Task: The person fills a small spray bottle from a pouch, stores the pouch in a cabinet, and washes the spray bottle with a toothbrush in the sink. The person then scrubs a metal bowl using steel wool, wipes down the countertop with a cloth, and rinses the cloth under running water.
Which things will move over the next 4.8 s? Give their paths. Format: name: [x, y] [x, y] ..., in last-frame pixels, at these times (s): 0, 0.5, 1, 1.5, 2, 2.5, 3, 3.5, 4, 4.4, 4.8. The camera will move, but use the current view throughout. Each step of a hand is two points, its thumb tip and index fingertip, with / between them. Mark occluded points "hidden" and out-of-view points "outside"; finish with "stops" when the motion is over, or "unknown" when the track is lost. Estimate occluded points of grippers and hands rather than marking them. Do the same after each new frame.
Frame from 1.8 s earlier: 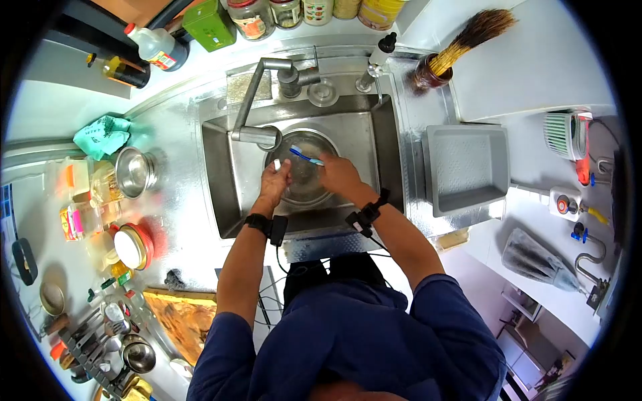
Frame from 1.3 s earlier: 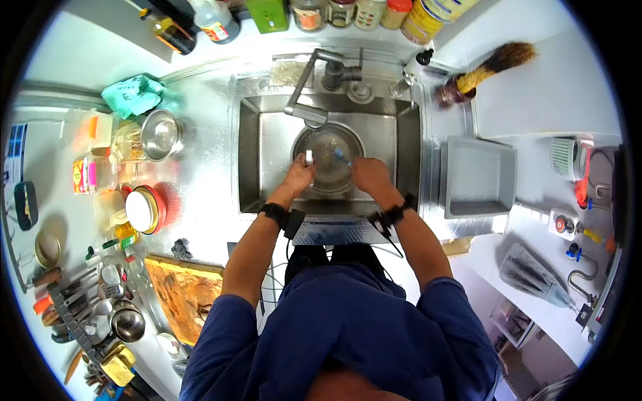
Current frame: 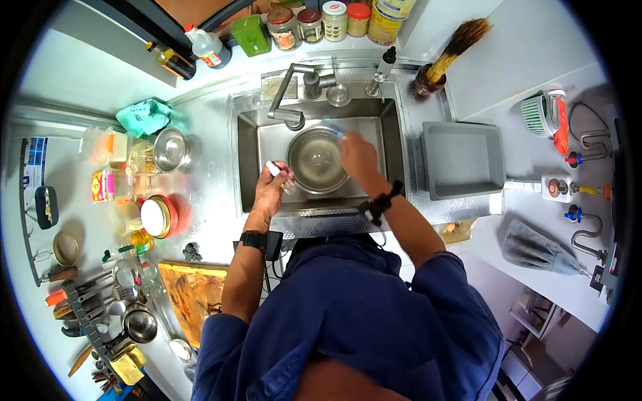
blue toothbrush: [339, 133] [344, 73] [339, 76] [333, 79] [333, 79] [333, 79] [333, 79] [333, 79] hidden hidden hidden
small clear spray bottle with white top: [280, 175] [282, 181] [279, 187] [273, 180] [280, 192] [326, 105] [362, 28] [362, 27] [343, 40] [343, 40] hidden
left hand: [285, 172]/[283, 164] [285, 176]/[285, 171] [285, 185]/[282, 177] [280, 181]/[279, 166] [290, 205]/[285, 182] [277, 192]/[280, 184] [247, 215]/[249, 210] [242, 221]/[245, 215] [221, 227]/[225, 221] [193, 264]/[189, 261] [188, 249]/[184, 250]
right hand: [341, 145]/[345, 141] [349, 83]/[353, 81] [341, 68]/[341, 63] [308, 152]/[314, 166] [274, 196]/[292, 190] [326, 101]/[342, 101] [353, 31]/[365, 33] [354, 31]/[369, 34] [352, 135]/[355, 139] [289, 215]/[291, 212] [284, 242]/[289, 237]

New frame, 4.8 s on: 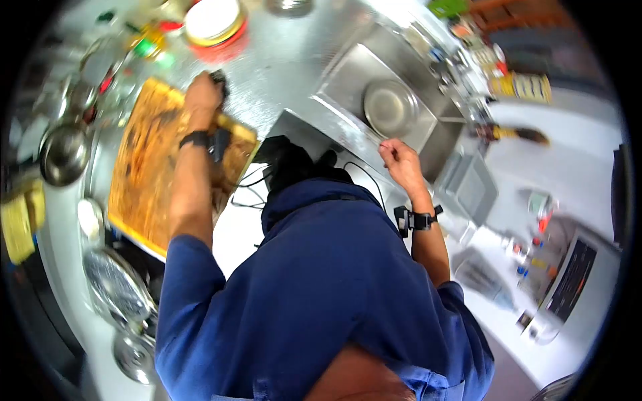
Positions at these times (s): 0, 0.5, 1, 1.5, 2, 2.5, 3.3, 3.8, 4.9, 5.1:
steel wool scrubber: [218, 84] [381, 123] [403, 100] [417, 99] [406, 95] [405, 111] [377, 113] [400, 104] [448, 90] [456, 97]
left hand: [219, 82]/[209, 80] [382, 119]/[374, 118] [392, 86]/[393, 92] [411, 93]/[412, 88] [409, 98]/[408, 81] [406, 111]/[404, 104] [378, 102]/[375, 102] [395, 100]/[393, 102] [452, 89]/[448, 82] [460, 87]/[456, 85]
right hand: [382, 148]/[384, 148] [384, 128]/[383, 118] [416, 109]/[408, 113] [430, 107]/[423, 114] [417, 99]/[411, 104] [412, 110]/[406, 116] [388, 111]/[387, 104] [404, 104]/[403, 104] [456, 103]/[456, 95] [462, 109]/[460, 102]

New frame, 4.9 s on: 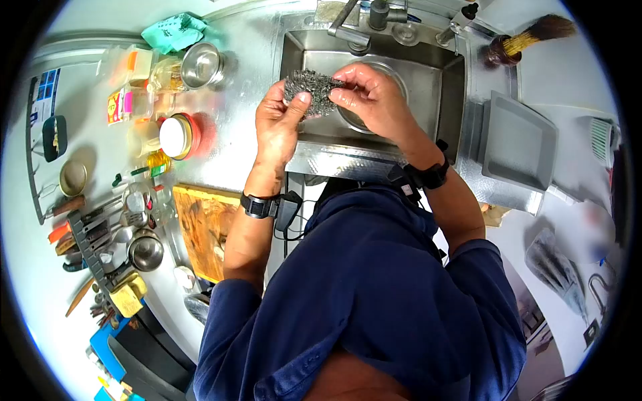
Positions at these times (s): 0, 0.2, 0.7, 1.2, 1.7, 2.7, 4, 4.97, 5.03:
steel wool scrubber: [311, 91] [327, 91] [347, 91] [351, 87] [369, 100] [450, 67] [445, 65] hidden hidden
left hand: [305, 92]/[306, 81] [302, 87]/[314, 77] [319, 77]/[337, 76] [327, 87]/[341, 90] [370, 90]/[375, 87] [436, 53]/[447, 57] [430, 54]/[444, 54] [413, 77]/[417, 70] [408, 80]/[412, 71]
right hand: [333, 97]/[333, 83] [350, 95]/[349, 84] [377, 80]/[366, 84] [382, 74]/[375, 83] [381, 85]/[375, 85] [444, 23]/[454, 25] [444, 24]/[454, 28] [415, 80]/[414, 69] [406, 80]/[406, 67]

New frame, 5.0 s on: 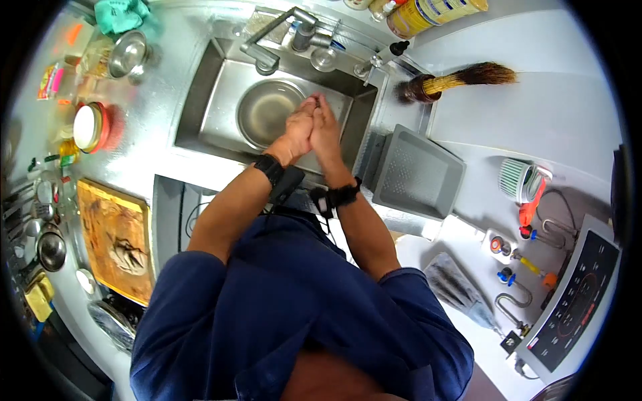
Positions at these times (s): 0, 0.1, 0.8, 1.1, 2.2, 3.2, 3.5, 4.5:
steel wool scrubber: hidden hidden hidden hidden hidden [232, 101] [233, 87] [221, 115]
left hand: [315, 103]/[323, 96] [310, 106]/[316, 97] [271, 109]/[284, 108] [275, 114]/[276, 97] [241, 85]/[254, 75] [219, 88]/[237, 92] [221, 84]/[235, 83] [208, 101]/[222, 87]
right hand: [316, 106]/[320, 95] [307, 105]/[311, 92] [279, 100]/[275, 95] [260, 112]/[261, 96] [227, 104]/[230, 90] [227, 96]/[230, 100] [239, 80]/[245, 84] [211, 103]/[226, 108]

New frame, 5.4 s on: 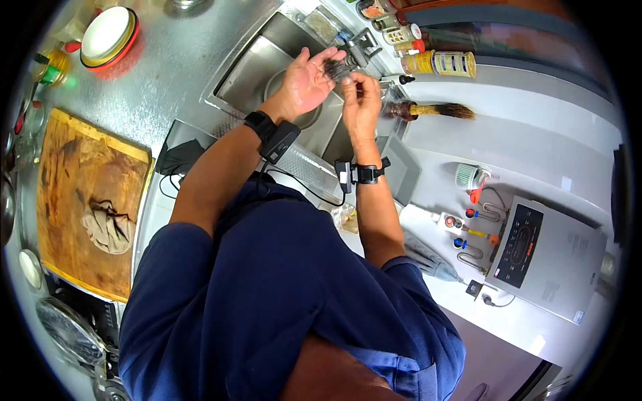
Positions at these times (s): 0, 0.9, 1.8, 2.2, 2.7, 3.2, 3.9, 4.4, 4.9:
steel wool scrubber: [339, 69] [346, 78] [312, 101] [302, 91] [284, 97] [286, 105] [287, 102] stops
left hand: [307, 48]/[338, 50] [330, 58]/[350, 58] [319, 91]/[322, 92] [287, 100]/[282, 97] [280, 87]/[278, 91] [285, 96]/[281, 100] [286, 91]/[286, 96] [287, 93]/[278, 95] [287, 92]/[279, 93]
right hand: [350, 80]/[350, 79] [352, 76]/[354, 79] [320, 92]/[318, 96] [299, 93]/[302, 92] [289, 97]/[292, 92] [295, 94]/[290, 97] [292, 94]/[290, 95] [293, 98]/[297, 93] [294, 102]/[295, 100]

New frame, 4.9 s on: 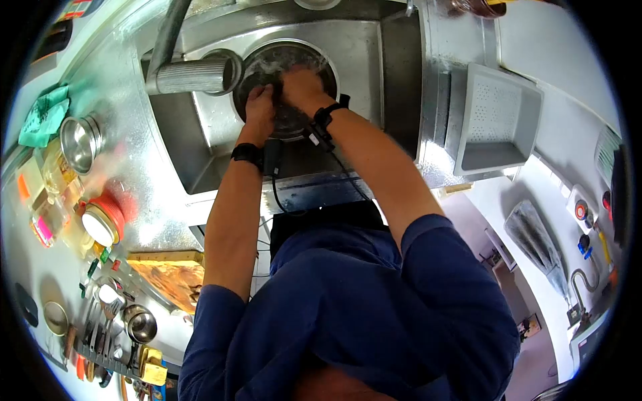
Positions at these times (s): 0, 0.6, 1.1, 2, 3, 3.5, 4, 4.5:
steel wool scrubber: [276, 88] [277, 88] [276, 90] [273, 94] [243, 136] [190, 164] [195, 174] [182, 181]
large metal bowl: [285, 89] [285, 89] [285, 89] [285, 89] [285, 89] [283, 90] [287, 87] [233, 127]
left hand: [268, 85]/[267, 84] [272, 84]/[270, 84] [261, 85]/[273, 87] [261, 90]/[261, 92] [230, 132]/[230, 120] [181, 162]/[182, 150] [184, 174]/[188, 160] [169, 182]/[177, 171]
right hand: [289, 88]/[291, 79] [285, 82]/[295, 69] [272, 83]/[282, 81] [282, 89]/[283, 81] [271, 127]/[263, 113] [320, 95]/[327, 100] [325, 109]/[323, 113] [281, 144]/[271, 161]

